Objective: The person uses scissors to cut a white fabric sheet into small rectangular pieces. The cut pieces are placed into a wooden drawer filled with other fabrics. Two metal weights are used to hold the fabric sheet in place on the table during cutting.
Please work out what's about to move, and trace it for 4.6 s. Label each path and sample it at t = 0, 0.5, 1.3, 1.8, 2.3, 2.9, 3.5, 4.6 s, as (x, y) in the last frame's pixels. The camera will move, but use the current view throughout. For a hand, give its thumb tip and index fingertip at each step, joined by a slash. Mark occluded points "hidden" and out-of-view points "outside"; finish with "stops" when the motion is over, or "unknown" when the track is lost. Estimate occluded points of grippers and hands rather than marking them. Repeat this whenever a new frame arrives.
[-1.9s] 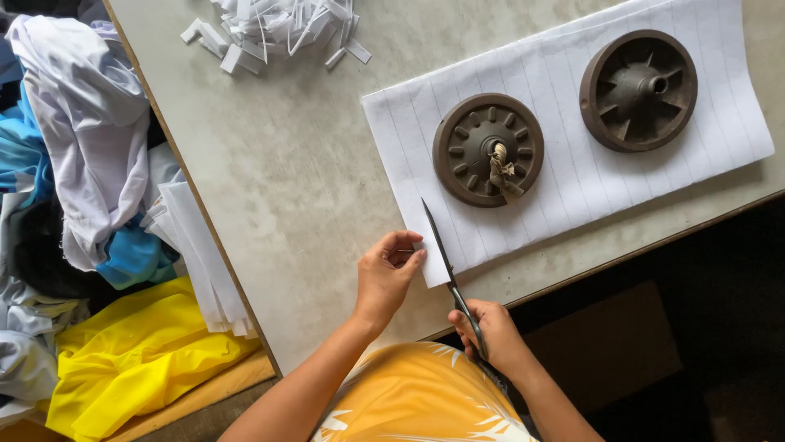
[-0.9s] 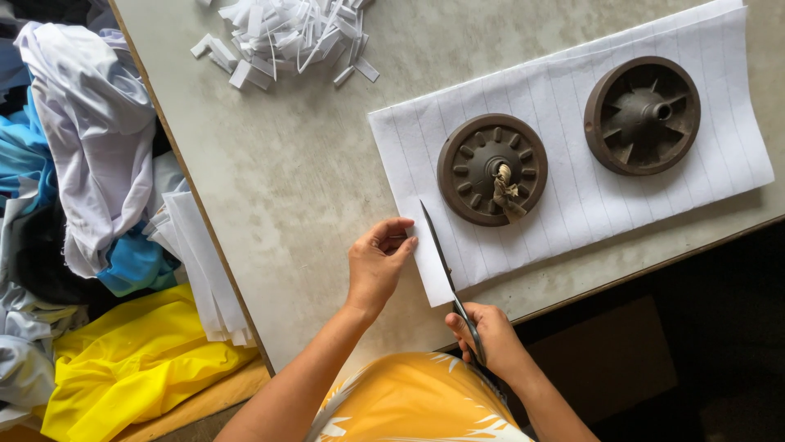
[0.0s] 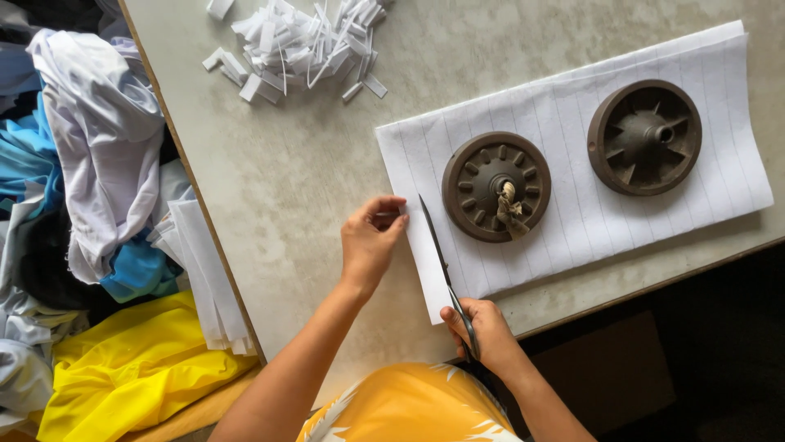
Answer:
large black scissors: (450, 290) (444, 265) (437, 243) (432, 230) (429, 211) (442, 179) (362, 69) (374, 120)
long white fabric strip: (412, 226) (414, 226) (415, 226) (414, 227) (417, 232) (383, 244) (275, 233) (206, 141)
left hand: (407, 217)/(406, 204) (406, 217)/(405, 202) (396, 182)/(393, 162) (390, 159)/(386, 138) (388, 157)/(386, 134) (382, 173)/(381, 142) (315, 139)/(331, 162) (269, 50)/(274, 76)
right hand: (438, 306)/(458, 331) (433, 282)/(462, 306) (425, 262)/(462, 282) (422, 248)/(442, 278) (418, 225)/(438, 256) (421, 209)/(431, 224) (338, 146)/(357, 139) (382, 164)/(409, 173)

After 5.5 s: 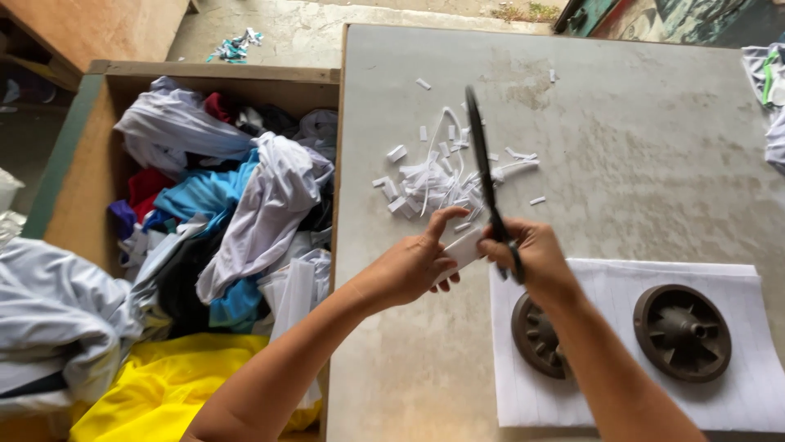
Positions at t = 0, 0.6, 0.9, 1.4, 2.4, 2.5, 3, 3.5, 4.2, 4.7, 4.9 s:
large black scissors: (491, 203) (629, 168) (608, 298) (496, 356) (512, 352) (515, 360) (461, 390) (545, 413) (535, 289) (578, 296) (592, 291)
round metal weight with rope knot: (554, 334) (554, 334) (554, 334) (554, 334) (554, 334) (554, 334) (554, 334) (554, 334) (548, 326) (587, 329) (597, 322)
long white fabric strip: (392, 292) (485, 295) (461, 236) (498, 228) (490, 111) (481, 118) (290, 298) (290, 325) stops
left hand: (451, 264)/(466, 219) (391, 359)/(436, 351) (392, 314)/(435, 289) (421, 308)/(469, 284) (426, 190)/(463, 163) (438, 189)/(460, 164) (274, 332)/(281, 322) (313, 332)/(316, 319) (485, 389)/(488, 340) (486, 394)/(485, 343) (490, 395)/(488, 343)
right hand: (476, 246)/(482, 237) (588, 235)/(592, 225) (608, 370)/(579, 341) (509, 416)/(527, 407) (517, 398)/(532, 403) (520, 404)/(537, 418) (470, 433)/(492, 439) outside (541, 324)/(561, 334) (587, 330)/(601, 329) (598, 321)/(613, 315)

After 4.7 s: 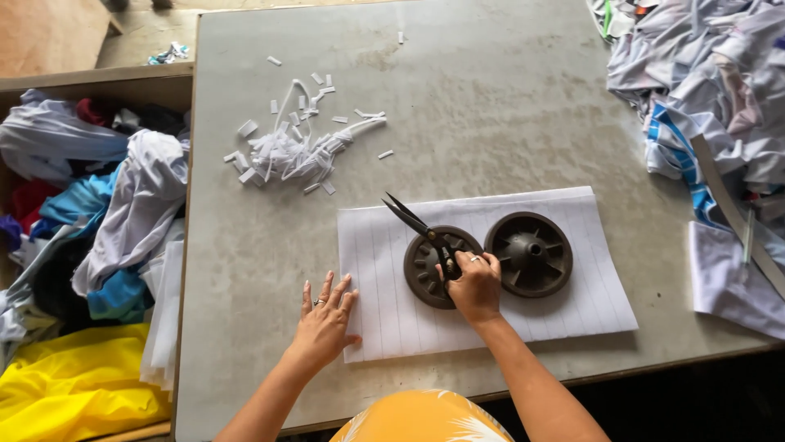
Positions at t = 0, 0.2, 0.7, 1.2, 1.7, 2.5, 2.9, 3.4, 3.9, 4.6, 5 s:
large black scissors: (429, 236) (445, 230) (477, 361) (375, 414) (371, 414) (365, 412) (367, 411) (369, 412) (365, 403) (364, 395) (363, 382)
round metal weight with rope knot: (444, 266) (457, 259) (464, 245) stops
left hand: (357, 341)/(353, 294) (359, 341)/(355, 294) (348, 318)/(356, 293) (331, 320)/(346, 293) (343, 345)/(345, 296) (345, 345)/(344, 299) (346, 345)/(345, 301) (345, 344)/(345, 301) (345, 345)/(345, 301) (343, 322)/(344, 300) (343, 321)/(345, 301)
right hand: (439, 266)/(453, 264) (452, 257)/(467, 250) (483, 408)/(470, 395) (382, 441)/outside outside (356, 431)/outside (357, 432)/outside (356, 438)/outside (353, 424)/outside (350, 410)/(363, 437) (350, 399)/(363, 427)

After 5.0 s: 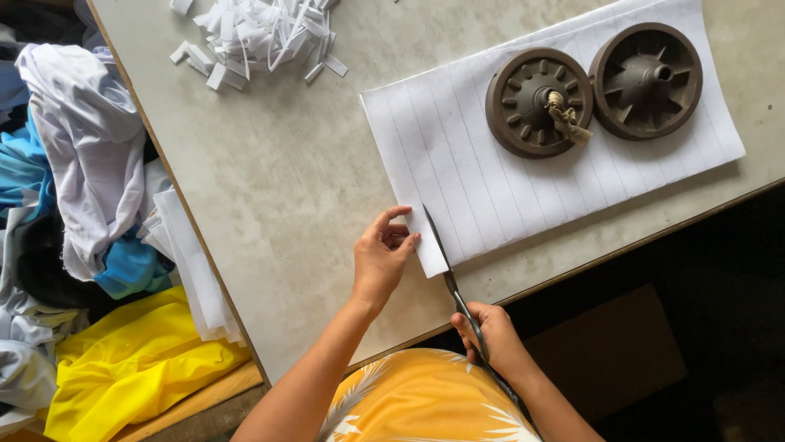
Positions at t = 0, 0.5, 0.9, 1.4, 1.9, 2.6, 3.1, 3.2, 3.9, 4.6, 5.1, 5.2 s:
large black scissors: (455, 292) (454, 286) (450, 273) (450, 271) (443, 247) (437, 233) (429, 209) (429, 208) (430, 200) (416, 176) (402, 141) (389, 129)
long white fabric strip: (402, 185) (403, 185) (403, 186) (406, 186) (402, 185) (403, 184) (403, 185) (405, 186) (412, 195) (402, 196) (229, 155) (220, 144)
left hand: (416, 237)/(411, 213) (418, 236)/(412, 211) (418, 236)/(412, 211) (404, 206)/(401, 186) (405, 206)/(402, 186) (392, 166)/(390, 147) (393, 168)/(390, 148) (394, 168)/(391, 148) (386, 140)/(382, 118) (380, 141)/(378, 117) (241, 102)/(278, 65) (224, 97)/(269, 59)
right hand: (450, 314)/(467, 334) (446, 303)/(462, 323) (440, 286)/(456, 308) (438, 283)/(457, 305) (432, 258)/(453, 283) (427, 247)/(447, 275) (417, 223)/(448, 245) (418, 223)/(448, 246) (416, 217)/(436, 244) (405, 193)/(424, 218) (425, 171)/(440, 184) (407, 161)/(430, 174)

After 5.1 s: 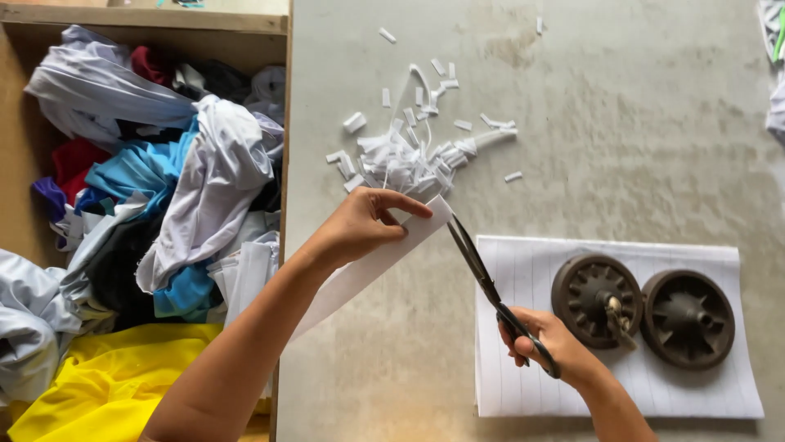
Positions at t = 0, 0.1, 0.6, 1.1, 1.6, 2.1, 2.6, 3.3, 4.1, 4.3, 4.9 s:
large black scissors: (495, 301) (489, 288) (471, 262) (469, 261) (482, 202) (610, 151) (474, 378) (432, 343) (483, 383) (505, 412) outside
long white fabric strip: (365, 268) (364, 257) (349, 249) (354, 246) (378, 315) (461, 312) (434, 229) (395, 226) (247, 320) stops
left hand: (395, 234)/(433, 218) (386, 227)/(429, 213) (371, 217)/(417, 199) (373, 217)/(418, 201) (428, 271)/(434, 243) (376, 382)/(402, 380) (344, 325)/(385, 305) (324, 335)/(359, 308) (239, 317)/(262, 297) (353, 177)/(366, 166) (465, 383)/(451, 360)
right hand: (518, 342)/(512, 346) (506, 328)/(507, 334) (486, 298)/(493, 308) (475, 298)/(489, 307) (454, 255)/(462, 249) (558, 224)/(566, 224) outside/(508, 419) (465, 402)/(486, 399) (497, 429)/(521, 438) outside outside

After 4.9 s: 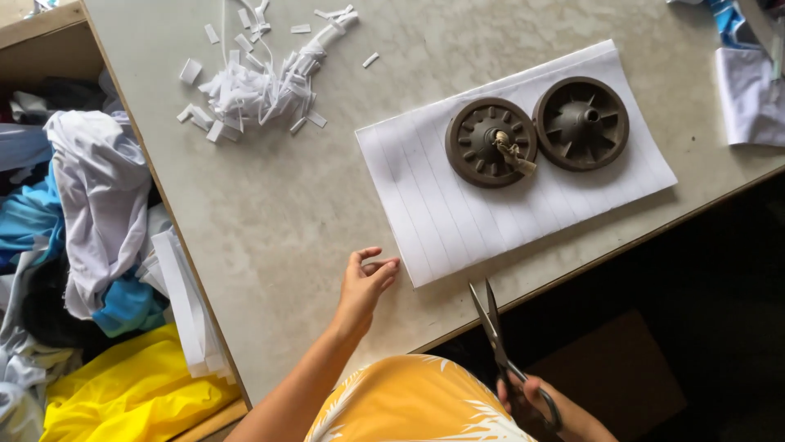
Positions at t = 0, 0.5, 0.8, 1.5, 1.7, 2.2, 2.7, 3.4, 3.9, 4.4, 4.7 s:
large black scissors: (502, 356) (460, 322) (456, 324) (454, 323) (453, 323) (454, 323) (454, 322) (447, 305) (445, 300) (443, 294) (441, 290)
left hand: (392, 262)/(380, 252) (420, 275)/(420, 262) (421, 277)/(426, 267) (420, 278)/(424, 268) (421, 278)/(422, 265) (420, 279)/(418, 259) (421, 279)/(418, 259) (421, 278)/(419, 260) (405, 250)/(405, 237) stops
right hand: (533, 385)/(502, 399) (480, 345)/(469, 363) (469, 348)/(465, 363) (455, 354)/(463, 363) (455, 355)/(464, 364) (454, 349)/(464, 366) (453, 348)/(463, 365) (442, 328)/(458, 348) (441, 320)/(459, 343) (441, 313)/(454, 338) (439, 310)/(454, 336)

